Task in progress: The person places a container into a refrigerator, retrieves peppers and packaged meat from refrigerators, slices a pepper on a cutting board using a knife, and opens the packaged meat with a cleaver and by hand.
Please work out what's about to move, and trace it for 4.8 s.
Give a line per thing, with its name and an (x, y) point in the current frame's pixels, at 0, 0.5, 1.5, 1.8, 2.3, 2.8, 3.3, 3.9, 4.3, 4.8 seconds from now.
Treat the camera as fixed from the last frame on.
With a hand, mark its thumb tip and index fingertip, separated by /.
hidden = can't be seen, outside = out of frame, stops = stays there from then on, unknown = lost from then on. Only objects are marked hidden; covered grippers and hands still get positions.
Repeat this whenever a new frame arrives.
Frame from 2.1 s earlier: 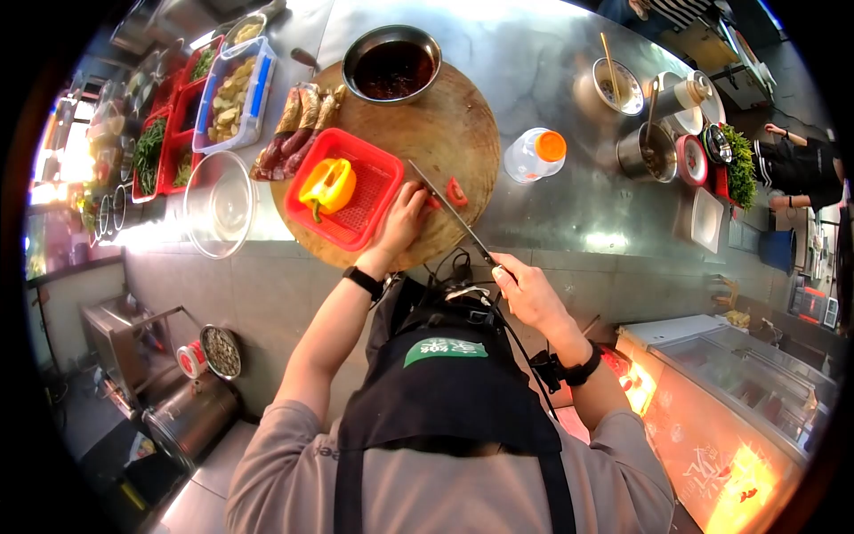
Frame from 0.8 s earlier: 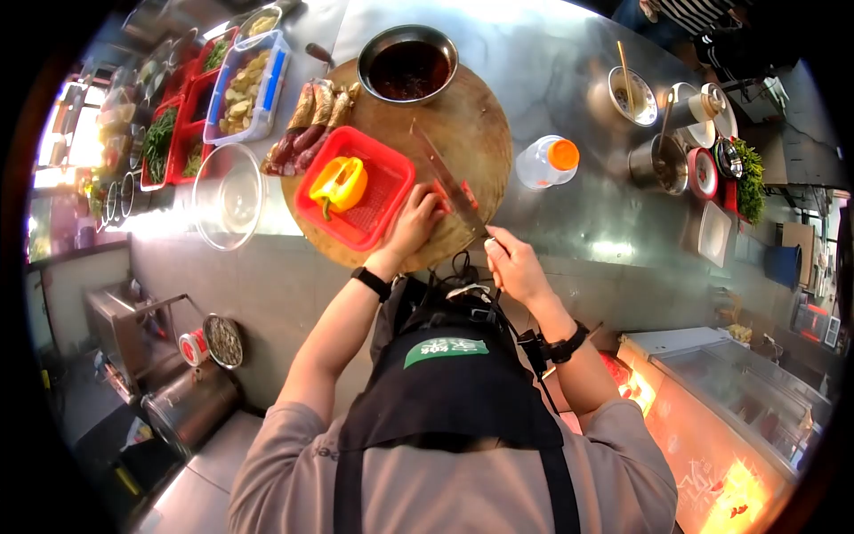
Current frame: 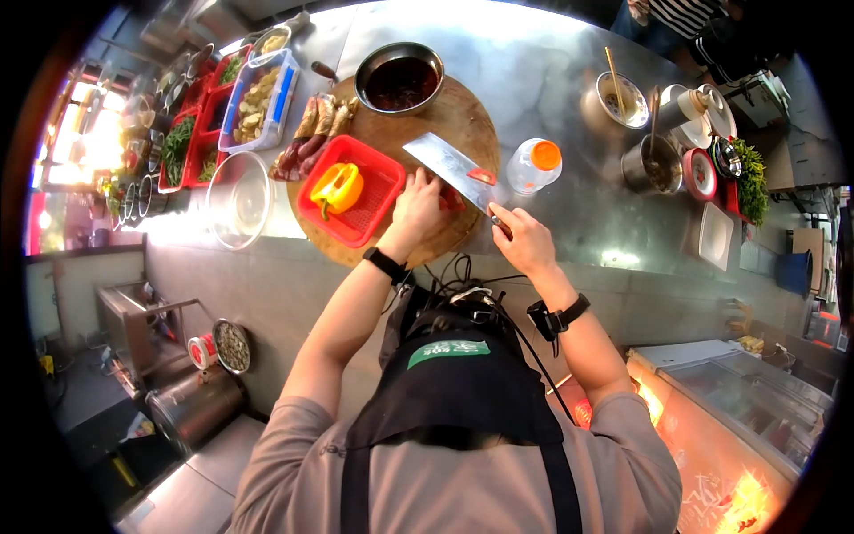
cleaver with wooden handle: (456, 174) (452, 157) (460, 156) stops
red plastic basket: (350, 190) (350, 190) (350, 190) (350, 190) (350, 190) (350, 190) (350, 190) (358, 230) (478, 326) (541, 314)
yellow bell pepper: (336, 187) (336, 187) (336, 187) (336, 187) (336, 187) (336, 187) (336, 187) (342, 224) (471, 322) (546, 312)
red pepper slice: (482, 175) (470, 153) hidden hidden (450, 199) stops
red pepper chunk: (448, 200) (455, 200) hidden hidden (458, 204) (404, 218) hidden hidden hidden hidden
short steel refrigerator door: hidden hidden hidden hidden hidden hidden hidden (556, 279) (582, 291) (629, 337)
left hand: (452, 209)/(441, 183) (443, 207)/(434, 185) (425, 223)/(419, 202) (425, 223)/(424, 208) (415, 224)/(415, 206) (388, 222)/(396, 207) (321, 206)/(328, 185) (316, 252)/(322, 236) (429, 330)/(435, 320) (515, 308)/(515, 305)
right hand: (497, 228)/(494, 208) (480, 211)/(476, 188) (444, 193)/(442, 185) (439, 196)/(443, 191) (453, 210)/(451, 202) (397, 231)/(398, 222) (400, 259)/(405, 249) (530, 280)/(531, 261) (532, 282)/(535, 273) (604, 379)/(614, 373)

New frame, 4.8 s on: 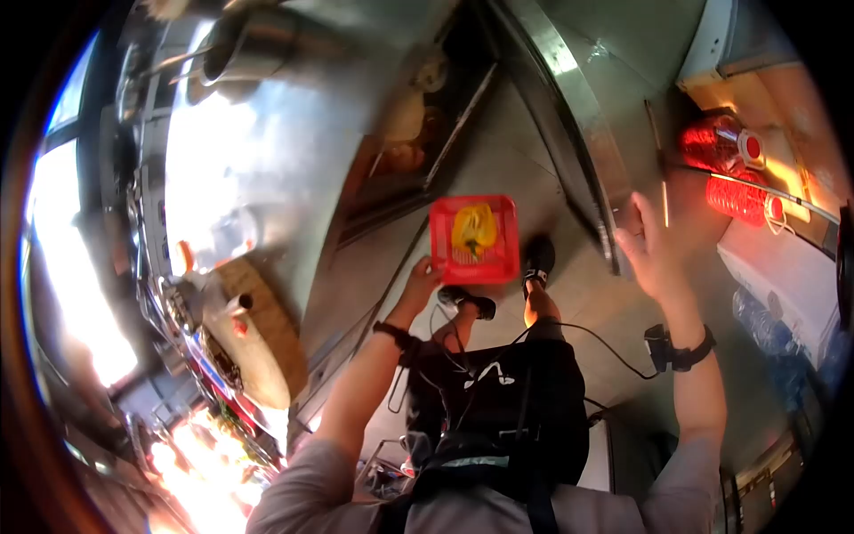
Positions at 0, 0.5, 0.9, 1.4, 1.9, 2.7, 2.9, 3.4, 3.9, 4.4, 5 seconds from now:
cleaver with wooden handle: (224, 304) (224, 304) (224, 304) (224, 304) (221, 298) (207, 403) (217, 413) (221, 410) (219, 414) (229, 417) (237, 421)
red plastic basket: (474, 239) (467, 93) (452, 86) hidden hidden hidden hidden hidden hidden hidden hidden
yellow bell pepper: (474, 230) (467, 89) (449, 82) hidden hidden hidden hidden hidden hidden hidden hidden
gold and red sausage package: (224, 357) (224, 357) (224, 357) (224, 357) (223, 351) (251, 392) (248, 397) (256, 389) stops
short steel refrigerator door: (567, 127) (597, 104) (589, 100) (485, 163) hidden hidden hidden hidden hidden hidden hidden
left hand: (443, 271)/(445, 264) (469, 121)/(468, 116) (465, 141)/(465, 141) (321, 401)/(323, 379) (213, 366)/(209, 365) (247, 412)/(235, 403) (240, 411)/(228, 405) (242, 399)/(228, 389) (249, 409)/(236, 402) stops
right hand: (621, 233)/(636, 198) (663, 191)/(689, 157) (662, 190)/(687, 157) (540, 290)/(544, 248) (240, 318)/(215, 310) (222, 446)/(205, 427) (229, 453)/(212, 437) (224, 447)/(210, 432) (219, 454)/(207, 437) (228, 458)/(216, 442) (232, 464)/(222, 444)

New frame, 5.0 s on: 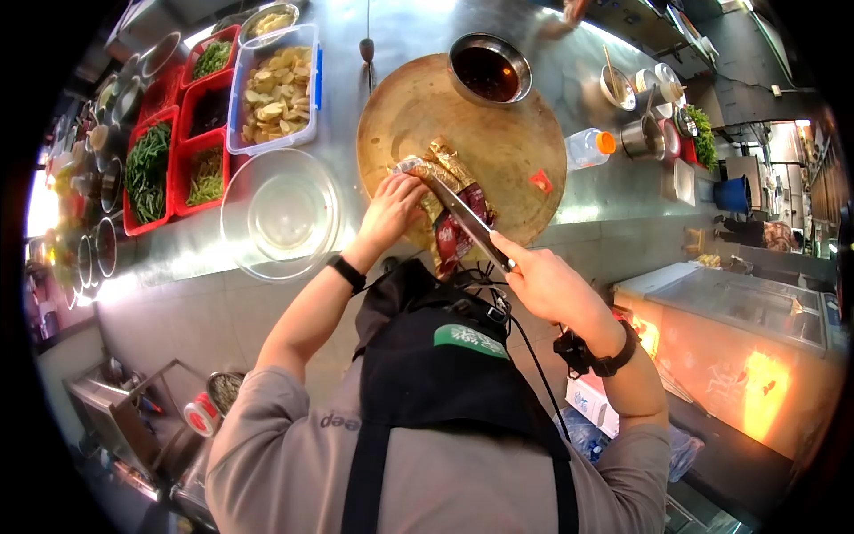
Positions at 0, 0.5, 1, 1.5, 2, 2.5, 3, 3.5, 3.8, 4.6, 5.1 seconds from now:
cleaver with wooden handle: (467, 220) (521, 190) (487, 158) stops
gold and red sausage package: (450, 208) (448, 204) (453, 196) (475, 207) (523, 230) (522, 243) (519, 246) (511, 298) (455, 396) outside outside
left hand: (420, 211)/(426, 187) (425, 207)/(410, 191) (442, 197)/(405, 178) (455, 198)/(430, 174) (477, 221)/(452, 177) (479, 219)/(463, 183) (481, 226)/(465, 192) (464, 263)/(444, 237) (413, 346)/(384, 317) (350, 510)/(326, 496) (343, 518)/(317, 504)
right hand: (516, 272)/(498, 231) (553, 265)/(539, 228) (496, 219)/(489, 194) (452, 216)/(465, 167) (469, 223)/(463, 154) (460, 227)/(451, 153) (449, 231)/(443, 158) (438, 274)/(418, 212) (404, 338)/(355, 290) (341, 487)/(295, 475) (339, 503)/(292, 499)

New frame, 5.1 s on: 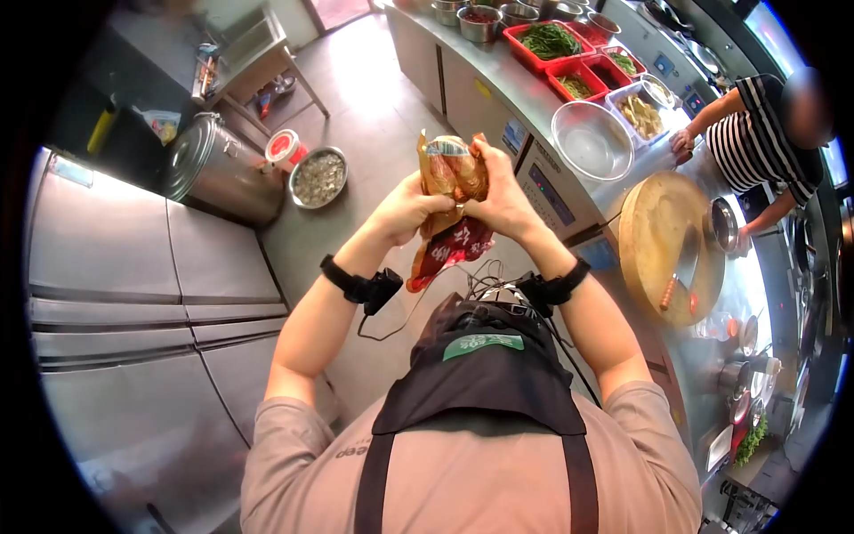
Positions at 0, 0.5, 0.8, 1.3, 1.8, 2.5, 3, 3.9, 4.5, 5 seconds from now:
gold and red sausage package: (451, 210) (469, 190) (459, 179) (457, 183) (450, 177) (446, 190) (450, 207) (552, 216) (642, 219) (574, 214)
left hand: (451, 205)/(459, 174) (457, 187)/(469, 151) (460, 175)/(465, 140) (470, 193)/(474, 151) (460, 184)/(459, 146) (456, 176)/(453, 141) (455, 188)/(457, 158) (535, 210)/(524, 165) (629, 205)/(625, 183) (548, 191)/(521, 153)
right hand: (464, 202)/(479, 140) (493, 193)/(520, 108) (475, 193)/(507, 113) (462, 198)/(500, 125) (458, 197)/(493, 148) (468, 194)/(477, 156) (472, 202)/(471, 162) (560, 213)/(566, 191) (647, 216)/(655, 197) (580, 223)/(571, 193)

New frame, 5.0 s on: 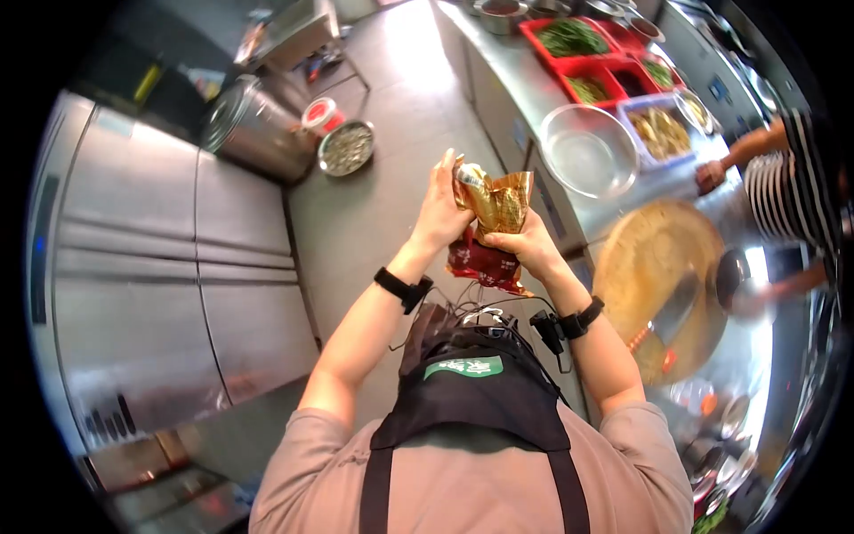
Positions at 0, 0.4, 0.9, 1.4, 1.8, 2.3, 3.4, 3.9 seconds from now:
gold and red sausage package: (491, 227) (332, 232) (244, 232) (224, 190) (221, 223) (206, 236) (200, 215) (217, 226)
reddish-orange sausage: hidden hidden (225, 244) (216, 200) (218, 237) (203, 248) (189, 222) (157, 239)
left hand: (468, 198)/(441, 154) (307, 215)/(311, 203) (224, 228)/(232, 234) (203, 193)/(211, 194) (185, 237)/(189, 240) (205, 245)/(207, 249) (192, 218)/(188, 225) (156, 225)/(157, 229)
right hand: (489, 237)/(492, 203) (333, 233)/(325, 213) (233, 239)/(231, 223) (224, 188)/(223, 183) (224, 220)/(222, 220) (200, 240)/(200, 234) (201, 218)/(205, 209) (215, 221)/(218, 218)

